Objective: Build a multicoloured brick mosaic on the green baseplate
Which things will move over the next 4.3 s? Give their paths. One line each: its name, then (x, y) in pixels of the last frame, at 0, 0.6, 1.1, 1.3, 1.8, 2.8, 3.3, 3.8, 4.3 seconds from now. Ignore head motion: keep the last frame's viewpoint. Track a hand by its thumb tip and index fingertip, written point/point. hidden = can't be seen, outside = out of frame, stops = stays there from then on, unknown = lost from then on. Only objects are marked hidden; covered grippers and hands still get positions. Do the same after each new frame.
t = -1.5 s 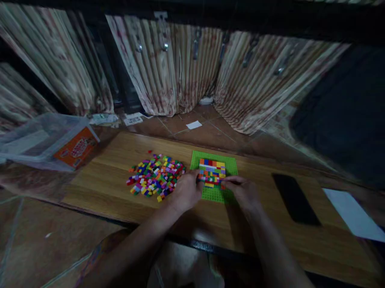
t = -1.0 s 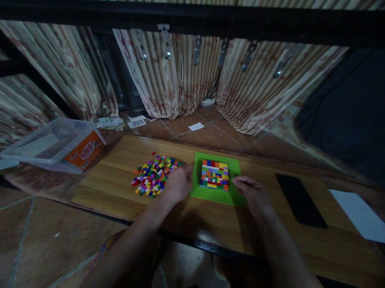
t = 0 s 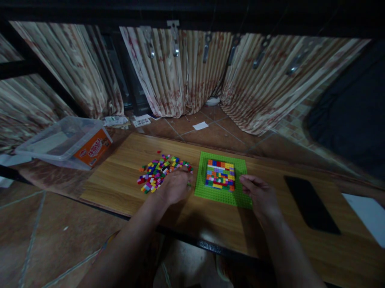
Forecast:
small green brick: hidden (211, 177) (224, 180) (212, 176) (211, 177) hidden hidden hidden hidden
left hand: (187, 185)/(191, 186) (207, 181)/(211, 182) (219, 181)/(222, 174) (213, 178)/(214, 171) (209, 183)/(209, 171) (209, 184)/(210, 173) (207, 183)/(209, 173) (189, 170)/(194, 168) (193, 171)/(195, 171)
right hand: (239, 178)/(241, 178) (228, 182)/(225, 178) (232, 182)/(227, 180) (244, 179)/(240, 178) (234, 180)/(232, 179) (235, 179)/(234, 180) (235, 180)/(235, 180) (237, 179)/(236, 180) (240, 176)/(239, 178)

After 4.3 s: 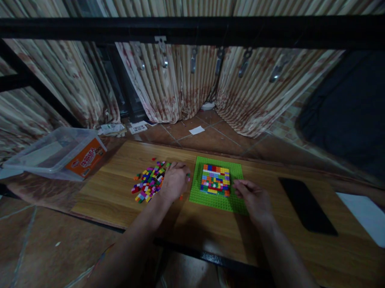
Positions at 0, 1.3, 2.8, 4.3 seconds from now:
left hand: (188, 177)/(191, 177) (205, 184)/(206, 175) (204, 187)/(207, 177) (177, 174)/(184, 171)
right hand: (235, 181)/(234, 183) (230, 188)/(229, 188) (230, 187)/(231, 187) (215, 192)/(212, 191)

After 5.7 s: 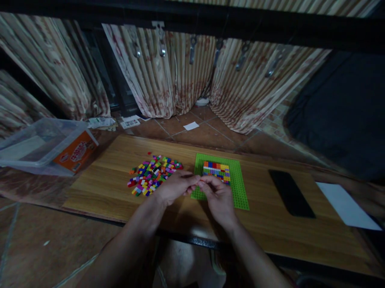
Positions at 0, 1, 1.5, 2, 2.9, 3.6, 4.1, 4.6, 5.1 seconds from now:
left hand: (203, 177)/(197, 186) (198, 187)/(205, 185) (201, 192)/(207, 186) (205, 195)/(207, 184) (205, 198)/(210, 190) (203, 186)/(202, 180) (204, 183)/(204, 176) (202, 184)/(203, 178) (199, 189)/(204, 181)
right hand: (200, 182)/(197, 183) (206, 184)/(201, 184) (206, 184)/(202, 184) (207, 184)/(202, 183) (207, 184)/(204, 186) (210, 184)/(204, 180) (204, 186)/(200, 183) (211, 185)/(207, 182) (210, 182)/(207, 180)

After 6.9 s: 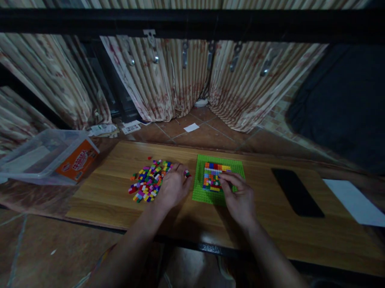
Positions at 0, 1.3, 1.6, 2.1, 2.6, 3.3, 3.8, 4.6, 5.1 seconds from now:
left hand: (190, 177)/(190, 173) (208, 187)/(209, 188) (201, 185)/(202, 186) (202, 188)/(205, 184) (203, 191)/(206, 186) (202, 191)/(207, 185) (208, 194)/(212, 181) (211, 193)/(214, 179) (200, 192)/(202, 180)
right hand: (223, 180)/(218, 177) (214, 183)/(211, 183) (219, 183)/(214, 183) (212, 185)/(210, 185) (213, 186)/(209, 186) (214, 188)/(208, 187) (210, 188)/(207, 190) (211, 189)/(210, 192) (216, 187)/(215, 187)

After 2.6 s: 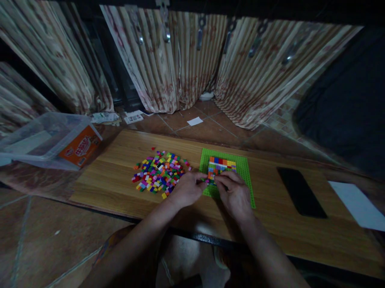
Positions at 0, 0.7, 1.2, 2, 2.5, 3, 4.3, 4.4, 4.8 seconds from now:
small magenta brick: (206, 181) (206, 181) (210, 182) hidden hidden hidden (201, 187) stops
left hand: (207, 185)/(210, 179) (206, 184)/(211, 179) (212, 187)/(216, 175) (215, 187)/(219, 173) (203, 186)/(205, 174) (205, 190)/(209, 176) stops
right hand: (217, 180)/(213, 180) (218, 182)/(211, 180) (214, 182)/(211, 183) (216, 183)/(214, 186) (220, 182)/(220, 181) (217, 179)/(216, 180) (220, 176)/(221, 176) stops

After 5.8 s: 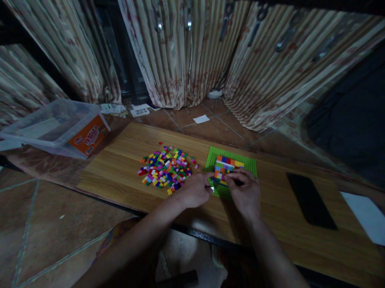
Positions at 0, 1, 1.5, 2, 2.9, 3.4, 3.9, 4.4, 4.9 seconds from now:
small magenta brick: hidden hidden (217, 182) (225, 185) (224, 179) hidden hidden hidden hidden
left hand: (211, 190)/(216, 175) (211, 188)/(216, 173) (223, 187)/(223, 169) (224, 188)/(226, 174) (211, 183)/(217, 177) stops
right hand: (226, 175)/(226, 177) (233, 174)/(231, 174) (220, 182)/(218, 184) (228, 182)/(226, 184) (227, 180)/(224, 181) (226, 179)/(226, 180) (236, 180)/(233, 180) (232, 182)/(224, 179) (231, 183)/(222, 179)

